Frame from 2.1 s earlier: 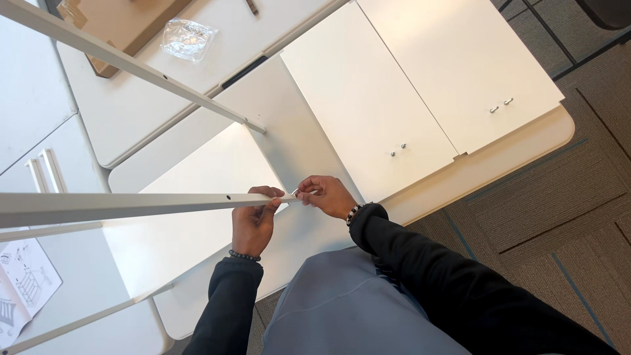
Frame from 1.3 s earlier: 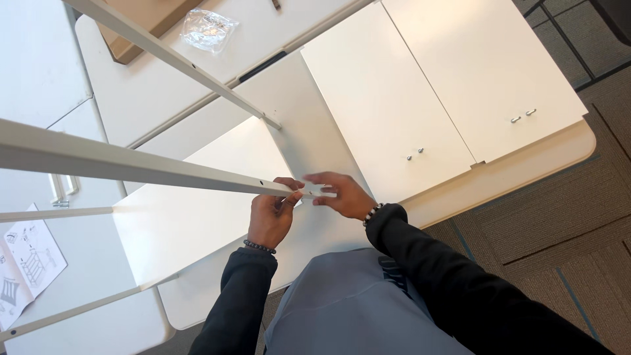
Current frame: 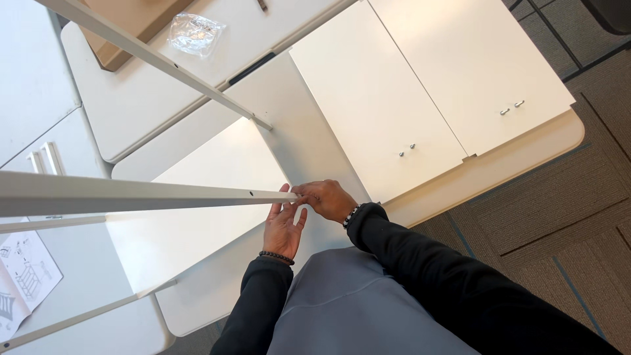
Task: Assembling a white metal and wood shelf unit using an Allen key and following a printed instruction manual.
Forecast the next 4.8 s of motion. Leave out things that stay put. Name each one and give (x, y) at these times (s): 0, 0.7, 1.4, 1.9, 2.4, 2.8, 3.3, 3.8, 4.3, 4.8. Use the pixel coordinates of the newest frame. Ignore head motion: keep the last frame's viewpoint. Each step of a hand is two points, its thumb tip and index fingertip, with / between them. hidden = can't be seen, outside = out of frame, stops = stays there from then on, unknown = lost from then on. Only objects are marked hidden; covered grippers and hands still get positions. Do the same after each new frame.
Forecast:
white square metal post: (153, 194) (157, 158) (154, 161) (150, 115) (145, 154) (147, 143) (152, 128) (155, 110) (298, 96) (239, 81)
white shelf panel with attached legs: (192, 209) (193, 207) (191, 207) (191, 205) (191, 204) (183, 203) (182, 198) (180, 199) (179, 198) (180, 205)
left hand: (288, 199)/(285, 186) (286, 199)/(284, 190) (289, 195)/(283, 182) (298, 205)/(293, 169) (282, 207)/(300, 179) (299, 199)/(297, 184) (294, 197)/(298, 186) (283, 198)/(294, 188) (284, 195)/(293, 190) (294, 186)/(298, 173)
right hand: (298, 198)/(291, 192) (300, 195)/(295, 193) (298, 193)/(291, 189) (298, 191)/(294, 188) (297, 193)/(295, 192) (300, 194)/(293, 193) (297, 196)/(293, 194) (298, 200)/(296, 188) (274, 194)/(280, 156) (264, 182)/(257, 155)

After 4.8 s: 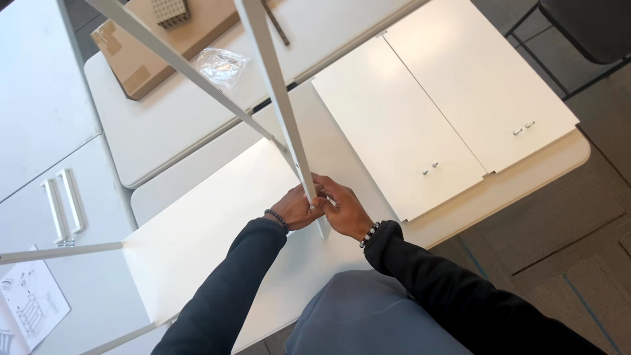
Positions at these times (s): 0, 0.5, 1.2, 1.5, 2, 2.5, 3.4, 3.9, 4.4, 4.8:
white square metal post: (284, 108) (282, 111) (208, 148) (194, 218) (277, 264) (218, 295) (170, 241) (169, 220) (174, 195) (160, 176)
small silver screw: hidden hidden hidden hidden hidden hidden (344, 208) (338, 205) (330, 208) (323, 209)
left hand: (331, 206)/(330, 194) (315, 219)/(308, 200) (308, 215)/(299, 201) (305, 220)/(298, 210) (304, 239)/(299, 236) (298, 246)/(290, 242) (311, 228)/(305, 221) (314, 220)/(308, 213) (313, 211)/(305, 204) (308, 208)/(299, 199)
right hand: (311, 201)/(303, 176) (317, 201)/(308, 182) (334, 177)/(330, 175) (323, 180)/(318, 183) (276, 189)/(260, 176) (303, 231)/(294, 229) (341, 194)/(336, 192) (340, 206)/(342, 205) (334, 207)/(331, 204) (325, 211)/(321, 204)

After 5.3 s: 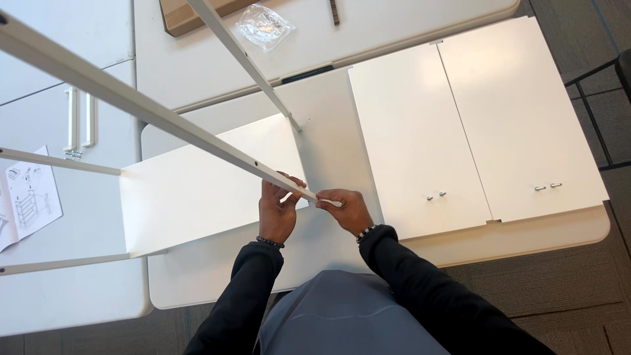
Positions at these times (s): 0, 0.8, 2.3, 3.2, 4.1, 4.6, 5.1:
white square metal post: (173, 123) (171, 170) (193, 107) (261, 97) (229, 101) (228, 98) (270, 88)
silver Allen key: (348, 205) (348, 205) (348, 205) (348, 205) (348, 205) (343, 202) (337, 200)
left hand: (298, 192)/(288, 177) (292, 196)/(279, 184) (293, 200)/(282, 186) (303, 206)/(293, 194) (309, 202)/(304, 193) stops
right hand: (317, 204)/(316, 195) (316, 204)/(315, 195) (307, 204)/(310, 194) (308, 202)/(313, 193) (311, 204)/(307, 190) (341, 205)/(346, 201) (337, 199)/(337, 198)

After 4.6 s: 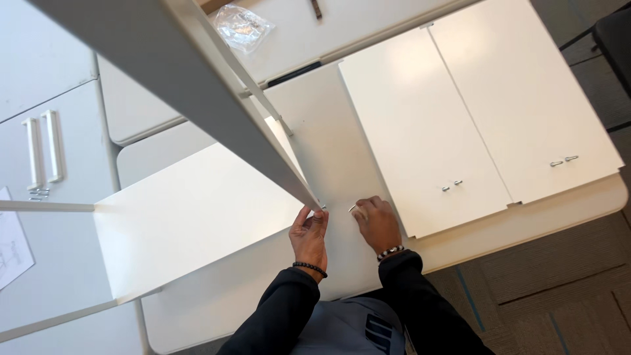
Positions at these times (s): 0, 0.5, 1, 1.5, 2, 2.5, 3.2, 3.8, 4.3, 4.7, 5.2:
white square metal post: (217, 108) (263, 92) (285, 92) (311, 90) (324, 90) (293, 92) (294, 94) (296, 95) (286, 98) (284, 99) (268, 104)
silver Allen key: (355, 207) (351, 206) (333, 208) (337, 208) (336, 207) (332, 210) (328, 198) (334, 210) (327, 197) (327, 206) (327, 208)
right hand: (354, 210)/(358, 205) (352, 205)/(350, 203) (334, 207)/(334, 203) (336, 208)/(335, 205) (331, 208)/(333, 205) (332, 201)/(331, 204) (328, 204)/(332, 190) (330, 204)/(333, 209) (329, 194)/(327, 194) (328, 199)/(325, 188) (347, 194)/(328, 187)

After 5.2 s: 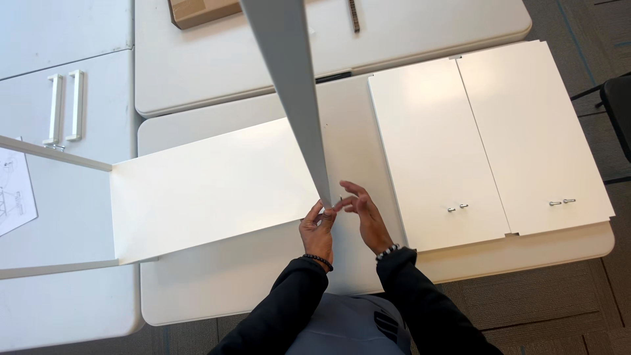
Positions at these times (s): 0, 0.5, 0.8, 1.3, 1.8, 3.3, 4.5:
white square metal post: (299, 99) (297, 98) (281, 91) (275, 79) (265, 111) (267, 188) (281, 204)
left hand: (330, 205)/(324, 195) (329, 209)/(322, 200) (328, 208)/(323, 199) (329, 207)/(324, 198) (328, 208)/(323, 200) (341, 210)/(346, 211) (324, 217)/(337, 217)
right hand: (362, 193)/(341, 185) (340, 210)/(337, 221) (349, 184)/(333, 197) (350, 196)/(337, 204) (348, 206)/(338, 214) (352, 185)/(338, 208) (336, 191)/(344, 219)

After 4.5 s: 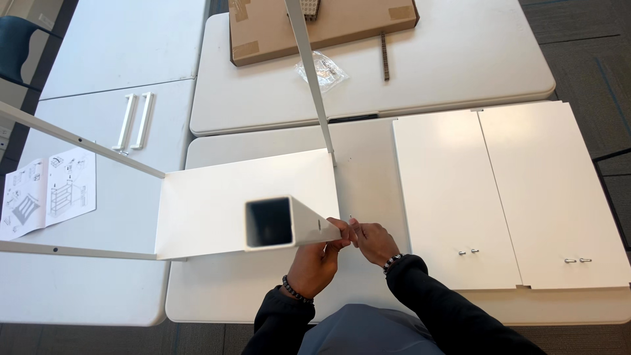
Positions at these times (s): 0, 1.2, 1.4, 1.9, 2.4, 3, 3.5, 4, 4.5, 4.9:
white square metal post: (301, 225) (327, 226) (312, 223) (259, 288) (205, 296) (253, 198) (340, 183) (333, 199) (311, 210) (292, 231)
silver Allen key: (352, 223) hidden hidden (345, 218) (348, 227) (349, 218) (355, 222) (360, 226) (365, 231) (372, 236)
left hand: (335, 241)/(346, 243) (350, 242)/(355, 222) (332, 223)/(355, 237) (333, 210)/(341, 243) (329, 210)/(335, 242) (335, 206)/(333, 238) (329, 205)/(339, 228) (334, 210)/(339, 227) (340, 217)/(331, 240) (333, 224)/(337, 257)
right hand: (351, 220)/(356, 247) (359, 228)/(354, 220) (352, 236)/(345, 221) (349, 232)/(342, 220) (347, 228)/(341, 221) (355, 212)/(348, 237) (345, 215)/(350, 236) (345, 228)/(345, 232) (359, 235)/(361, 239) (371, 243)/(371, 241)

